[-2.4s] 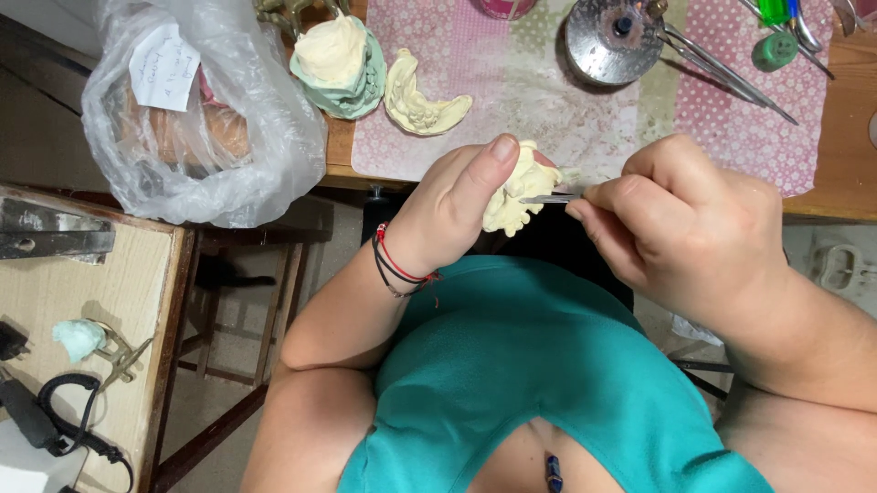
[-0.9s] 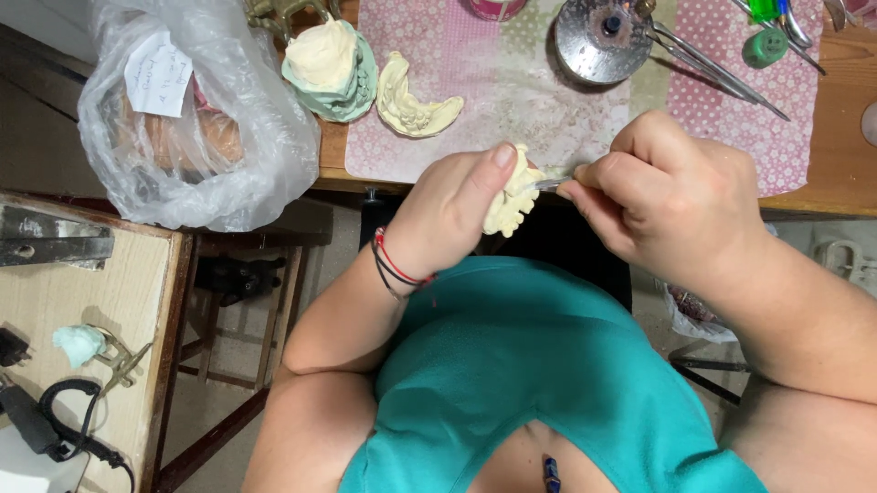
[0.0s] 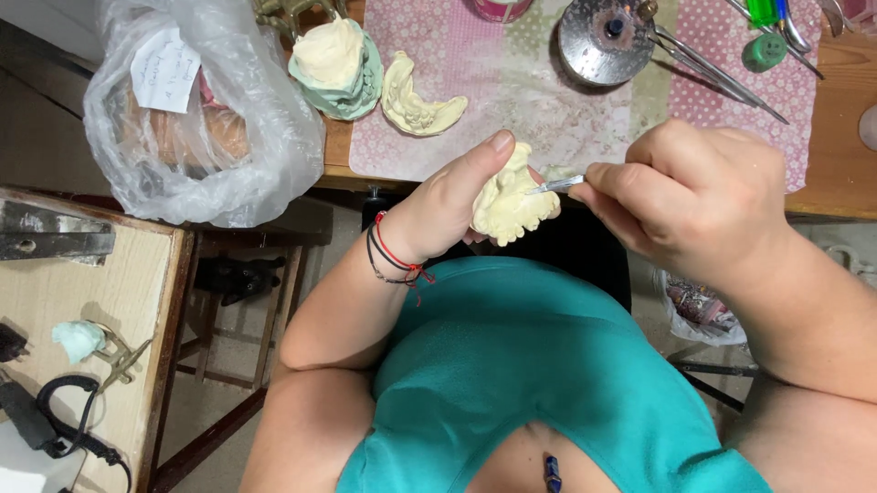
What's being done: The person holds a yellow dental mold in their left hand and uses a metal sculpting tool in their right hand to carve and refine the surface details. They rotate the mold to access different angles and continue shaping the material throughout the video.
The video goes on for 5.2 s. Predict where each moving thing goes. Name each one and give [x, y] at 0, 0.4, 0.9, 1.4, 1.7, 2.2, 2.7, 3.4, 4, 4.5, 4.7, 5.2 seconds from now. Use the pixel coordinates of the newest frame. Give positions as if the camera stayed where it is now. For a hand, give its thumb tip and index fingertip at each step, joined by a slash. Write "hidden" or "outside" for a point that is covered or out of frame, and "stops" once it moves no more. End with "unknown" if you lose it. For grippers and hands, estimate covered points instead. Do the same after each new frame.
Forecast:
yellow upper-jaw dental mold: [513, 200] [511, 194] [514, 211] [519, 213] [518, 214] [520, 214] [536, 204] [508, 195] [553, 177] [536, 202] [510, 192] [503, 193]
metal sculpting tool: [565, 183] [561, 175] [560, 195] [559, 201] [560, 200] [576, 185] [658, 146] [656, 199] [614, 172] [614, 170] [580, 185] [555, 190]
left hand: [507, 139]/[543, 198] [493, 135]/[550, 184] [511, 150]/[551, 212] [511, 150]/[562, 203] [520, 148]/[560, 221] [521, 144]/[577, 229] [509, 187]/[571, 168] [518, 240]/[503, 170] [541, 254]/[516, 161] [547, 280]/[542, 160] [538, 262]/[512, 147] [536, 259]/[511, 147]
right hand: [579, 181]/[607, 172] [571, 175]/[600, 177] [572, 197]/[600, 189] [565, 207]/[591, 197] [569, 208]/[593, 190] [584, 184]/[615, 166] [664, 142]/[691, 136] [621, 198]/[642, 176] [585, 183]/[594, 159] [580, 189]/[589, 146] [595, 185]/[607, 192] [574, 196]/[576, 186]

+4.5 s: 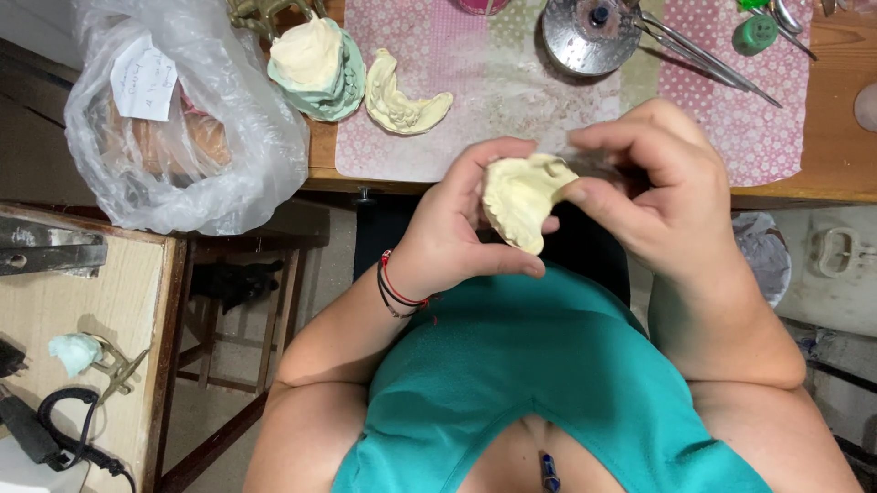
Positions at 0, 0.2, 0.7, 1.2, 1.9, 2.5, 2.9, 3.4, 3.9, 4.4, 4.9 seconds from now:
yellow upper-jaw dental mold: [525, 197] [496, 188] [489, 189] [490, 190] [489, 185] [474, 187] [476, 203] [481, 195] [490, 200] [487, 193] [488, 188]
metal sculpting tool: [603, 162] [569, 178] [544, 184] [538, 188] [531, 187] [578, 173] [537, 196] [545, 198] [540, 197] [536, 192] [534, 183]
left hand: [538, 276]/[529, 154] [527, 259]/[497, 142] [526, 256]/[496, 142] [528, 254]/[494, 148] [526, 249]/[492, 146] [427, 181]/[505, 133] [416, 187]/[512, 169] [457, 162]/[508, 173] [480, 173]/[485, 201] [468, 155]/[527, 175] [458, 154]/[525, 167]
right hand: [568, 183]/[576, 138] [585, 178]/[597, 184] [563, 190]/[565, 179] [554, 195]/[561, 189] [548, 194]/[552, 191] [593, 177]/[606, 164] [556, 197]/[565, 183] [563, 195]/[576, 186] [557, 193]/[577, 185] [549, 187]/[579, 185] [545, 179]/[577, 183]

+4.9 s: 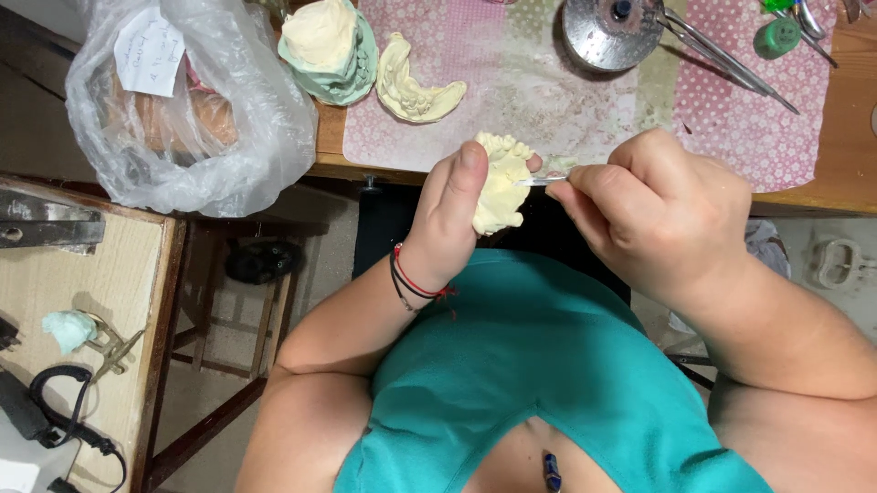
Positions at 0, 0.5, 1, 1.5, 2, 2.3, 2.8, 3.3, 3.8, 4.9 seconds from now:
yellow upper-jaw dental mold: [502, 182] [502, 188] [499, 185] [497, 183] [499, 182] [524, 211] [472, 190] [400, 157] [422, 155] [459, 157]
metal sculpting tool: [548, 179] [544, 184] [543, 185] [543, 183] [538, 178] [568, 193] [608, 157] [467, 286] [542, 199] [518, 165]
left hand: [474, 146]/[540, 163] [480, 159]/[532, 170] [472, 147]/[536, 177] [467, 142]/[536, 188] [472, 153]/[529, 165] [559, 265]/[536, 152] [502, 249]/[466, 136] [366, 176]/[411, 116] [375, 148]/[443, 88] [428, 152]/[483, 85]
right hand: [560, 176]/[593, 181] [551, 184]/[576, 180] [549, 185]/[576, 183] [548, 184]/[577, 182] [544, 178]/[574, 181] [572, 203]/[592, 189] [600, 166]/[618, 172] [469, 285]/[487, 263] [569, 207]/[564, 194] [551, 162]/[542, 160]

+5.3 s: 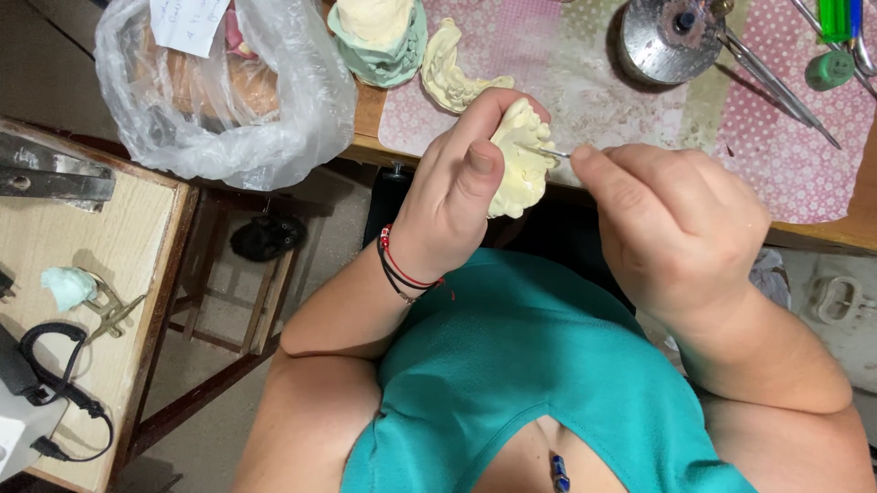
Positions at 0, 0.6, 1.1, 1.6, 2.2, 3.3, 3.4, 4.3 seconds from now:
yellow upper-jaw dental mold: [519, 159] [535, 165] [528, 165] [535, 169] [543, 174] [542, 175] [541, 175] [542, 185]
metal sculpting tool: [556, 153] [558, 155] [564, 179] [572, 181] [566, 177] [550, 182] [551, 183] [555, 190]
left hand: [484, 148]/[539, 132] [515, 168]/[543, 139] [503, 165]/[546, 137] [517, 170]/[547, 138] [526, 184]/[553, 144] [531, 191]/[548, 139] [534, 198]/[550, 139] [517, 182]/[556, 160]
right hand: [607, 164]/[582, 152] [625, 160]/[584, 160] [592, 184]/[594, 174] [591, 189]/[592, 180] [526, 216]/[615, 186] [527, 208]/[597, 198] [524, 207]/[596, 197] [511, 230]/[612, 206]

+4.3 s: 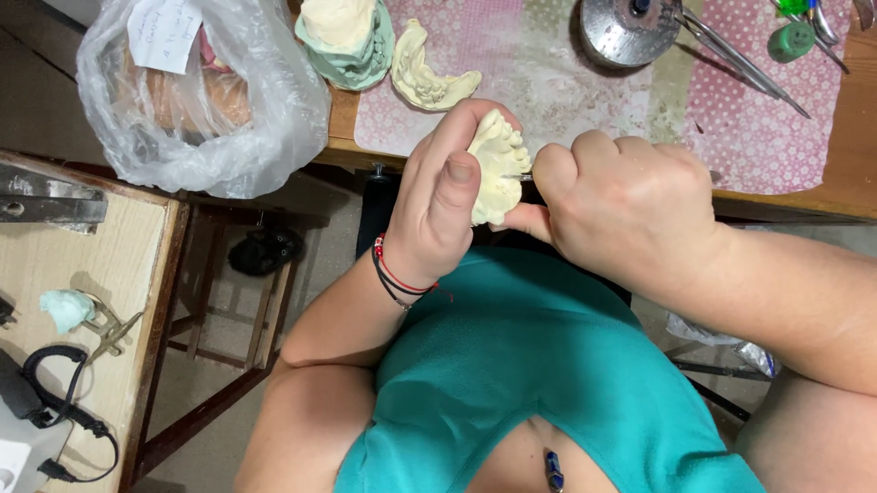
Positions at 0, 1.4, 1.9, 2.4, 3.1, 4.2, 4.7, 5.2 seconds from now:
yellow upper-jaw dental mold: [497, 166] [506, 165] [533, 185] [520, 159] [519, 146] [494, 159] stops
metal sculpting tool: [525, 177] [528, 179] [579, 190] [542, 163] [549, 164] [614, 172] [581, 173] [558, 169]
left hand: [463, 160]/[515, 144] [495, 189]/[519, 137] [544, 231]/[575, 173] [500, 148]/[541, 112] [506, 127]/[532, 115] [474, 127]/[530, 109] [473, 154]/[503, 103] [471, 155]/[496, 104]
right hand: [485, 218]/[581, 187] [504, 206]/[576, 188] [615, 174]/[612, 184] [594, 159]/[566, 152] [600, 164]/[567, 153] [640, 168]/[640, 166] [606, 177]/[607, 168] [584, 172]/[577, 170]

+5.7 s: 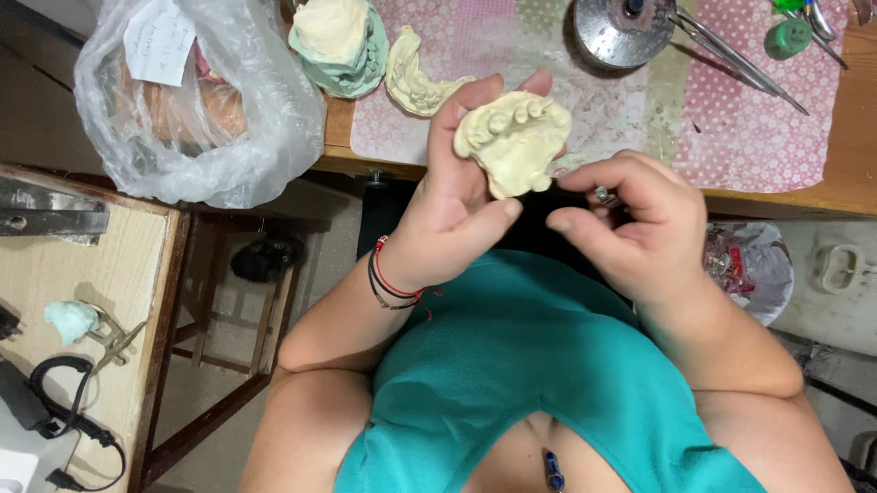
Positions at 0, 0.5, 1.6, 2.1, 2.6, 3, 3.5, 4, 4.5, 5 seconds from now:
yellow upper-jaw dental mold: [514, 141] [538, 170] [542, 175] [538, 179] [531, 170] [532, 174] [531, 172] [534, 176] [528, 176] [523, 171]
metal sculpting tool: [603, 197] [630, 178] [587, 168] [580, 167] [580, 184] [579, 181] [568, 180] [564, 181] [550, 177] [541, 173]
left hand: [517, 201]/[497, 93] [568, 218]/[516, 117] [573, 243]/[543, 127] [557, 243]/[547, 129] [557, 235]/[527, 130] [556, 248]/[526, 132] [563, 238]/[526, 127] [568, 243]/[531, 136] [571, 236]/[513, 137] [566, 219]/[510, 138]
right hand: [550, 210]/[566, 185] [565, 179]/[585, 154] [624, 171]/[614, 171] [629, 163]/[609, 167] [618, 190]/[601, 170] [618, 192]/[600, 161] [602, 197]/[601, 185] [602, 199]/[590, 184] [582, 193]/[574, 180] [569, 188]/[565, 175]

